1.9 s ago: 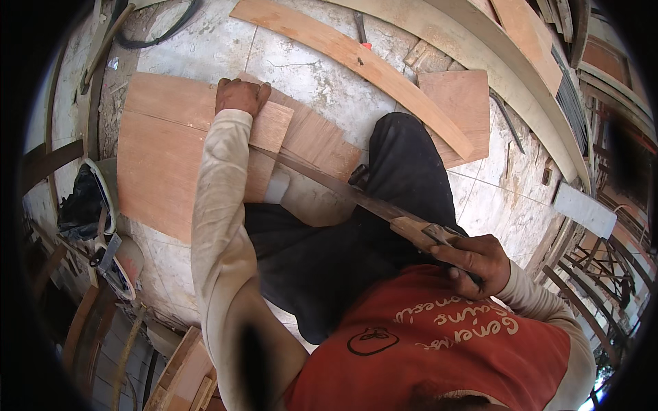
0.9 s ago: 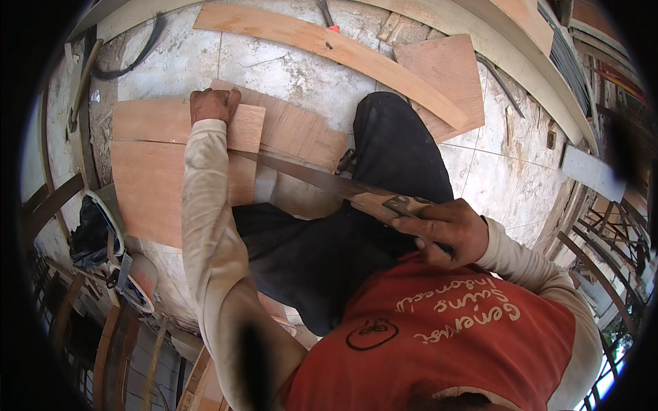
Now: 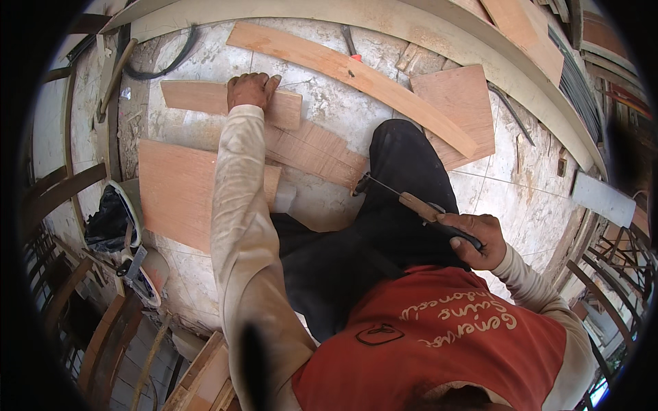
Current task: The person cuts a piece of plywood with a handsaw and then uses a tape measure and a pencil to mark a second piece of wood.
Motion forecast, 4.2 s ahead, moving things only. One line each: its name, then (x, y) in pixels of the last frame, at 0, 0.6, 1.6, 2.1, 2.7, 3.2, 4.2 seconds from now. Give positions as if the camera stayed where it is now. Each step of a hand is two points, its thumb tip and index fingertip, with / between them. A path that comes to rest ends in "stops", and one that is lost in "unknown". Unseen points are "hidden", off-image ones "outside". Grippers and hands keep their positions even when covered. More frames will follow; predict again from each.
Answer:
handsaw: (396, 193) (418, 115) (415, 152) stops
large plywood panel: (190, 195) (204, 175) (195, 193) (229, 155) (241, 167) (244, 187) (249, 189)
short plywood strip: (224, 99) (241, 83) stops
orange carpenter pencil: hidden hidden (410, 188) (410, 188) (410, 188) (410, 188) (399, 146)
left hand: (278, 79)/(264, 82) (244, 216)/(235, 225) (208, 236)/(213, 227) (281, 221)/(283, 211) (202, 245)/(203, 243) (233, 269)/(223, 272) (271, 272)/(259, 269)
right hand: (455, 242)/(444, 220) (458, 176)/(451, 159) (251, 137)/(260, 130) (277, 56)/(279, 50) (294, 95)/(296, 86) (344, 103)/(337, 90) (398, 162)/(400, 144)

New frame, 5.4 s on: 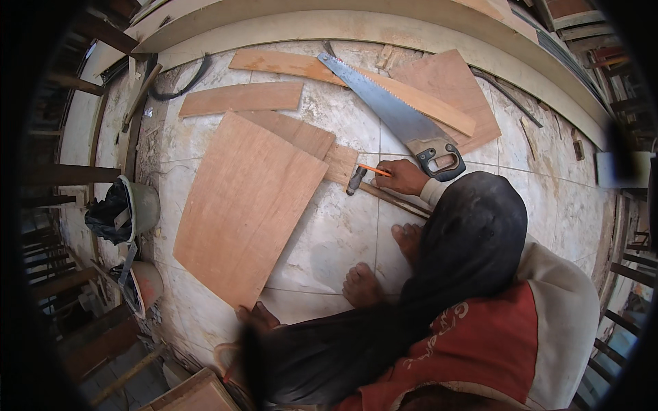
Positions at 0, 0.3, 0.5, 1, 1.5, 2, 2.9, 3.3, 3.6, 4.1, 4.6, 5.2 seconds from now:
handsaw: (399, 116) (399, 116) (399, 116) (399, 116) (390, 99) (370, 105) stops
large plywood panel: (247, 206) (247, 207) (248, 207) (246, 205) (241, 212) (199, 199) (253, 206) stops
orange carpenter pencil: (376, 171) (375, 187) (384, 182) (400, 88) (394, 105) (451, 166) (351, 103) (136, 157) (202, 191) (333, 105) (319, 139) (319, 131)
tape measure with yellow blade: hidden hidden hidden hidden (455, 203) (454, 201) (345, 135) (173, 222) (227, 255) (230, 312) (236, 324) (242, 319)
wooden-handled hammer: (389, 198) (382, 194) (387, 187) (393, 184) stops
left hand: (238, 311)/(241, 304) (239, 309)/(243, 303) (241, 316)/(245, 304) (291, 295)/(294, 289) (238, 284)/(247, 271) (180, 284)/(193, 278) (248, 184)/(275, 146) (163, 185)/(181, 155) (224, 226)/(225, 201) (241, 301)/(247, 308) (245, 318)/(250, 326) (254, 310)/(258, 321)
right hand: (377, 181)/(381, 174) (384, 204)/(385, 189) (388, 199)/(393, 186) (399, 105)/(410, 95) (385, 121)/(386, 114) (440, 176)/(438, 169) (359, 147)/(342, 110) (177, 176)/(189, 175) (229, 209)/(235, 205) (342, 118)/(350, 122) (333, 146)/(338, 143) (328, 145)/(337, 150)

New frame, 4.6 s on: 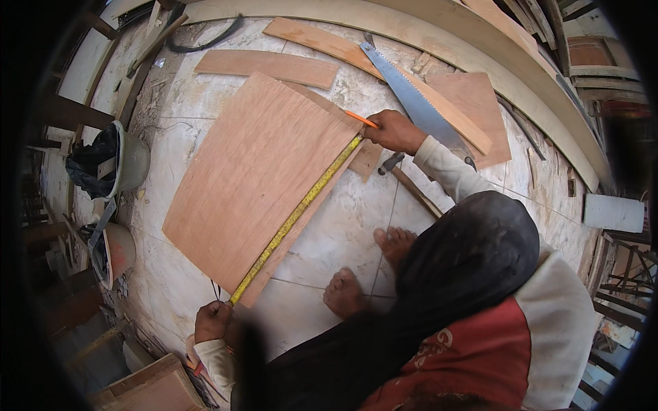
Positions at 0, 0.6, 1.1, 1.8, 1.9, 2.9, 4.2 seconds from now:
large plywood panel: (262, 180) (262, 180) (249, 165) (246, 194) stops
orange carpenter pencil: (362, 119) (365, 110) (363, 88) (353, 102) (350, 111) (312, 145) (326, 145)
tape measure with yellow blade: (224, 311) (232, 306) (234, 298) (236, 302) (235, 303) (228, 295) (228, 298)
left hand: (227, 304)/(231, 314) (239, 296)/(241, 310) (241, 285)/(245, 298) (241, 286)/(244, 298) (240, 285)/(242, 298) (234, 276)/(234, 287) (231, 280)/(231, 294)
right hand: (365, 133)/(367, 132) (359, 131)/(364, 138) (352, 108)/(356, 113) (347, 92)/(331, 80) (344, 98)/(325, 87) (287, 159)/(280, 152) (296, 167)/(289, 159)

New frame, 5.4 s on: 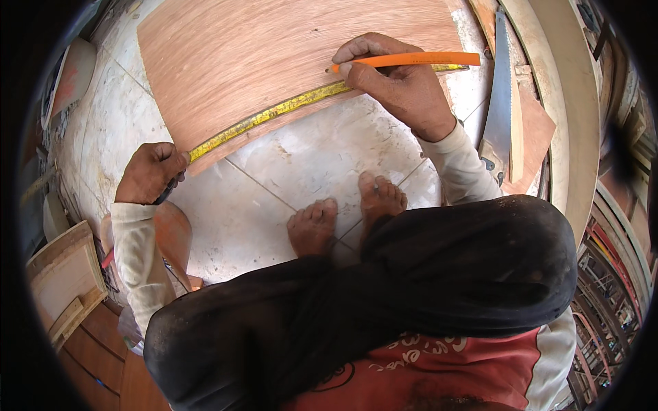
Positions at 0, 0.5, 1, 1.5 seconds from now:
orange carpenter pencil: (406, 59) (360, 56) (345, 52) (350, 63)
right hand: (346, 72)/(339, 64) (299, 92)/(302, 88) (292, 94)/(295, 91) (291, 100)/(294, 95)

